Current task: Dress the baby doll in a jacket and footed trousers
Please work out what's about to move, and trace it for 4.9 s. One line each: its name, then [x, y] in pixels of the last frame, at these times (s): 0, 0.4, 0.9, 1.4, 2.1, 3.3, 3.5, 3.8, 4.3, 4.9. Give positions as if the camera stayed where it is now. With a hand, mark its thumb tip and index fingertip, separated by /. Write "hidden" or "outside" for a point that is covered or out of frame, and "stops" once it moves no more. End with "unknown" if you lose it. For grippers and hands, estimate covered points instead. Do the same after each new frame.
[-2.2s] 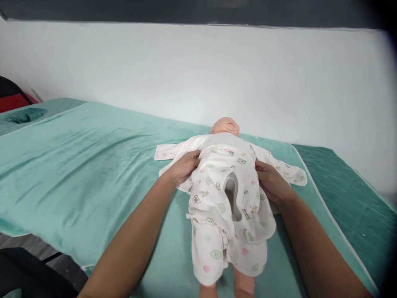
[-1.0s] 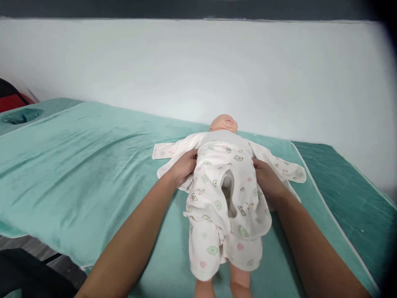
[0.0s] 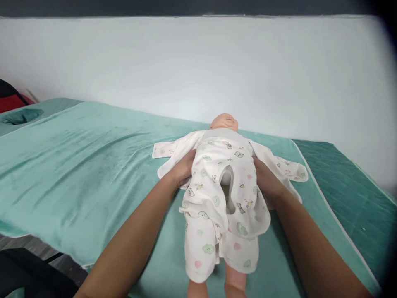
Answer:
left hand: [214, 162]/[215, 151] [214, 159]/[215, 149] [211, 152]/[213, 151] [208, 149]/[211, 149] [207, 150]/[212, 151] [209, 159]/[213, 148] [210, 159]/[213, 148] [207, 162]/[212, 150] [202, 145]/[207, 144] [214, 150]/[210, 151]
right hand: [236, 168]/[233, 159] [233, 165]/[231, 156] [236, 162]/[234, 154] [239, 164]/[235, 156] [243, 164]/[237, 162] [240, 162]/[237, 157] [240, 162]/[237, 159] [243, 160]/[239, 157] [246, 156]/[247, 154] [234, 157]/[239, 157]

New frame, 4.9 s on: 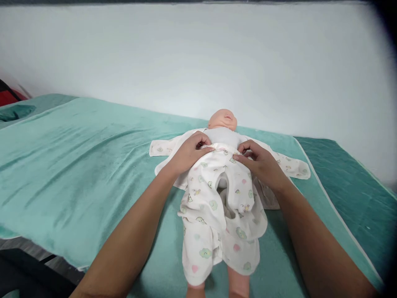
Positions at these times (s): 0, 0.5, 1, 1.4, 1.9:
white patterned baby trousers: [221, 207] [221, 198] [220, 196] [221, 195] [218, 191]
left hand: [214, 147]/[210, 149] [211, 131]/[207, 133] [214, 131]/[210, 135] [210, 126]/[211, 127] [195, 153]/[201, 142]
right hand: [235, 155]/[240, 155] [231, 135]/[236, 143] [236, 138]/[238, 142] [234, 133]/[236, 136] [244, 157]/[240, 141]

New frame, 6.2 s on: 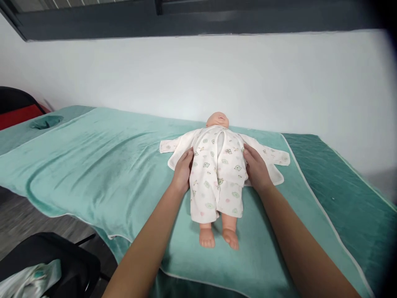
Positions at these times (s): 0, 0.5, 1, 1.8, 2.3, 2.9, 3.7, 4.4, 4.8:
white patterned baby trousers: [218, 172] [216, 175] [216, 177] [216, 173] [220, 178] [219, 188] [219, 185] stops
left hand: [193, 152]/[197, 148] [192, 202]/[193, 198] [188, 229]/[191, 231] [225, 222]/[228, 216] [226, 222]/[231, 221] [222, 267]/[226, 262] [191, 251]/[199, 252] [194, 247]/[198, 225] [186, 242]/[190, 227]

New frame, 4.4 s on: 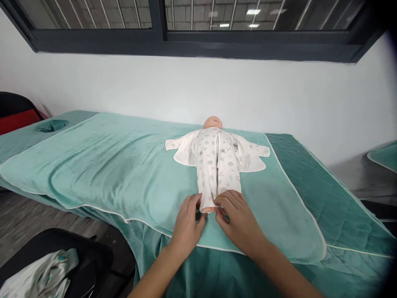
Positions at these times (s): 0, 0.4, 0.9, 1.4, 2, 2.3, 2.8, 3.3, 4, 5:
white patterned baby trousers: [218, 166] [217, 167] [218, 167] [217, 169] [217, 172] [217, 171] [214, 165] [216, 168] [213, 177] [213, 177]
white patterned baby jacket: [188, 147] [188, 147] [188, 147] [188, 147] [188, 147] [188, 147] [188, 147] [188, 147] [188, 147] [215, 140]
left hand: [201, 212]/[204, 196] [195, 209]/[198, 199] [209, 206]/[210, 200] [203, 209]/[199, 204] [202, 168]/[206, 162] [208, 168]/[210, 159] [209, 166]/[211, 158] [205, 164]/[205, 162] [192, 169]/[194, 171] [208, 151]/[210, 153]
right hand: [219, 207]/[214, 207] [223, 212]/[218, 207] [232, 207]/[231, 205] [234, 216]/[232, 210] [233, 174]/[228, 165] [229, 176]/[224, 166] [222, 171]/[219, 165] [223, 172]/[221, 164] [235, 173]/[233, 175] [218, 161]/[215, 160]

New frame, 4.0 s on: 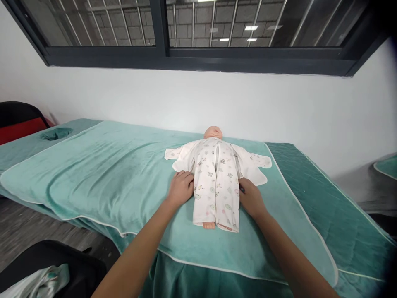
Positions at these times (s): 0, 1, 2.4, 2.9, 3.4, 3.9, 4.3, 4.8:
white patterned baby jacket: [187, 156] [215, 152] [213, 160] stops
left hand: [192, 180]/[195, 182] [208, 163]/[210, 165] [213, 135]/[215, 137] [213, 136]/[214, 137] [214, 135]/[215, 137] [212, 139]/[214, 137] stops
right hand: [236, 185]/[234, 187] [218, 173]/[215, 171] [216, 137]/[216, 139] [218, 136]/[215, 136] [215, 137]/[214, 138] [214, 138]/[214, 140] [219, 140]/[217, 140] [220, 139]/[216, 140]

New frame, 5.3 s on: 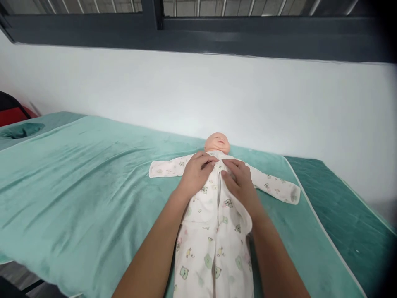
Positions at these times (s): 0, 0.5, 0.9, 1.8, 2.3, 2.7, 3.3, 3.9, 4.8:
left hand: [213, 162]/[220, 162] [218, 168]/[218, 170] [215, 165]/[215, 168] [220, 167]/[221, 174] [217, 170]/[218, 173] [216, 173]/[216, 175] [222, 187]/[217, 189] [224, 189]/[218, 189] [214, 193]/[218, 192]
right hand: [224, 171]/[220, 161] [227, 172]/[226, 175] [224, 169]/[222, 170] [218, 174]/[221, 169] [218, 177]/[221, 170] [226, 192]/[231, 193] [228, 183]/[230, 196] [224, 182]/[224, 197] [226, 177]/[225, 188]

